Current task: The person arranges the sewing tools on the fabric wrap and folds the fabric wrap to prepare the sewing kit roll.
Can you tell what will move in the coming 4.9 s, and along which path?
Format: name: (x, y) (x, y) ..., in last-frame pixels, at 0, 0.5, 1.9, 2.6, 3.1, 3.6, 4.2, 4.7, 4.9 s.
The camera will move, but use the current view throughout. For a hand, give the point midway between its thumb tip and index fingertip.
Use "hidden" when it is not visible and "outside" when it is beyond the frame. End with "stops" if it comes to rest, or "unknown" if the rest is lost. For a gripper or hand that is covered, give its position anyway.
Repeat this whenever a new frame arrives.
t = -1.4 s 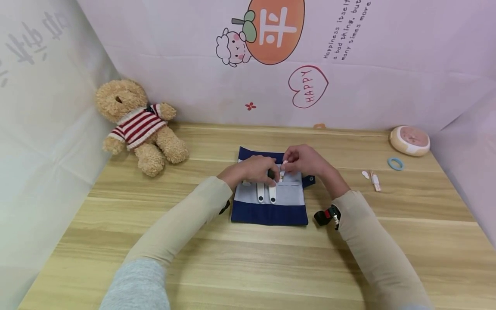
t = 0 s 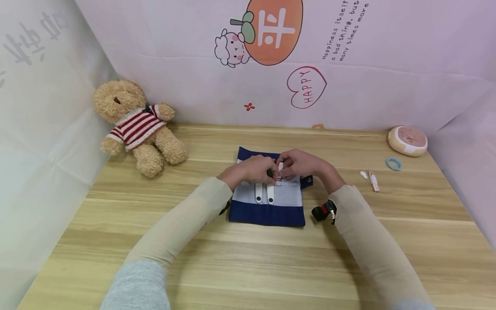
small white needle threader: (363, 175) (363, 175) (363, 175) (363, 175) (363, 175) (364, 175) (362, 173) (360, 167) (358, 165)
left hand: (281, 184) (281, 184) (282, 181) (294, 168) (292, 169) (291, 177) (288, 185) stops
right hand: (283, 172) (282, 170) (283, 173) (317, 162) (351, 161) (365, 167) (366, 175) (363, 168) (359, 164)

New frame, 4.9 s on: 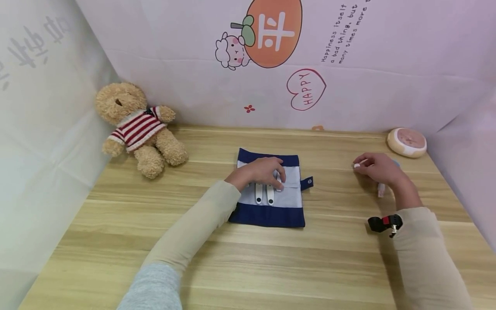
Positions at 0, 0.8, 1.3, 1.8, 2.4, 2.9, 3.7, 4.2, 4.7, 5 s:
small white needle threader: (357, 166) (335, 158) (319, 158) (303, 161) (291, 169) (288, 172) stops
right hand: (359, 165) (338, 157) (322, 156) (307, 160) (296, 167) (292, 170) stops

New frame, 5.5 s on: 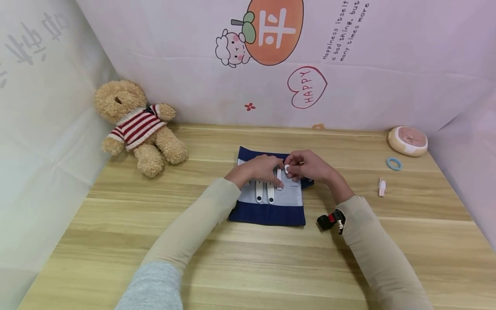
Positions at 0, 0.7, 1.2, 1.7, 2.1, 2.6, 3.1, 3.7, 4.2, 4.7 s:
right hand: (292, 168) (291, 170) (291, 170) (291, 171) (290, 175) (290, 176) (313, 164) (363, 163) (385, 170) (383, 180)

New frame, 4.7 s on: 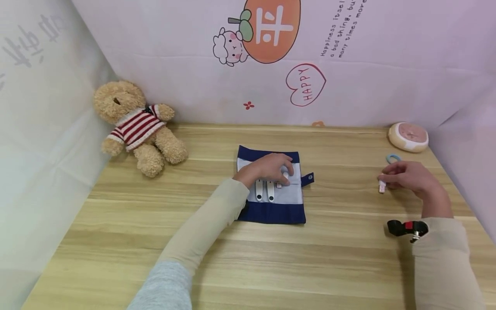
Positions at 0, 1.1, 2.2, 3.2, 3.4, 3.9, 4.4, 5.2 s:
small pink and white seam ripper: (382, 183) (365, 172) (317, 158) (298, 167) (297, 169) (296, 172) (294, 178) (295, 187)
right hand: (383, 176) (373, 165) (322, 150) (303, 161) (302, 163) (299, 166) (297, 170) (298, 179)

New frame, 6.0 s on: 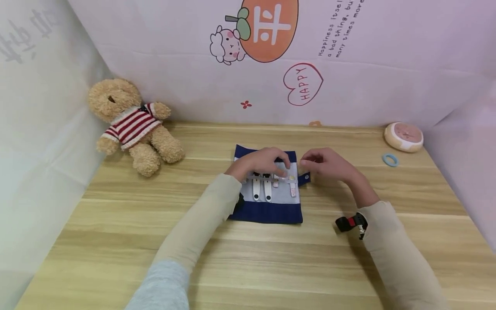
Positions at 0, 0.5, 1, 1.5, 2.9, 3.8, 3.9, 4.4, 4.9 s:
navy fabric wrap with grey lining: (266, 186) (266, 186) (265, 185) (265, 185) (265, 180) (265, 177) stops
small pink and white seam ripper: (276, 180) (276, 180) (276, 180) (276, 180) (266, 166) (261, 164) stops
small white needle threader: (283, 176) (283, 176) (283, 176) (283, 176) (267, 161) (257, 160) stops
small pink and white seam ripper: (292, 187) (292, 187) (292, 187) (292, 187) (281, 160) (268, 153) stops
left hand: (293, 173) (261, 146) (242, 147) (242, 148) (221, 181) (227, 200) (227, 201) (244, 199) (248, 205)
right hand: (306, 164) (316, 184) (308, 209) (307, 220) (317, 171) (306, 153) (305, 153) (292, 179) (288, 207)

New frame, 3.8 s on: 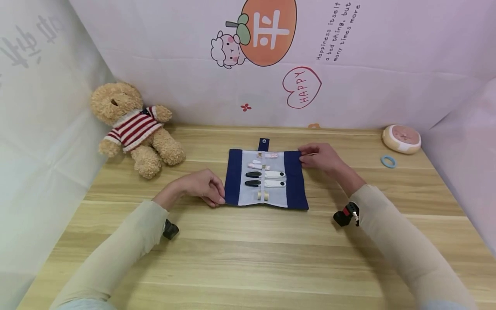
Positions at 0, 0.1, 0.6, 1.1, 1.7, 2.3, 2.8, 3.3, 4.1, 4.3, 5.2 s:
left hand: (227, 202) (227, 202) (244, 201) (248, 206) (247, 198) (256, 184) (263, 191) (264, 186) (268, 187) (266, 184) (264, 172)
right hand: (305, 155) (304, 155) (292, 180) (288, 208) (289, 199) (286, 183) (285, 182) (272, 187) (273, 178) (272, 176) (274, 171)

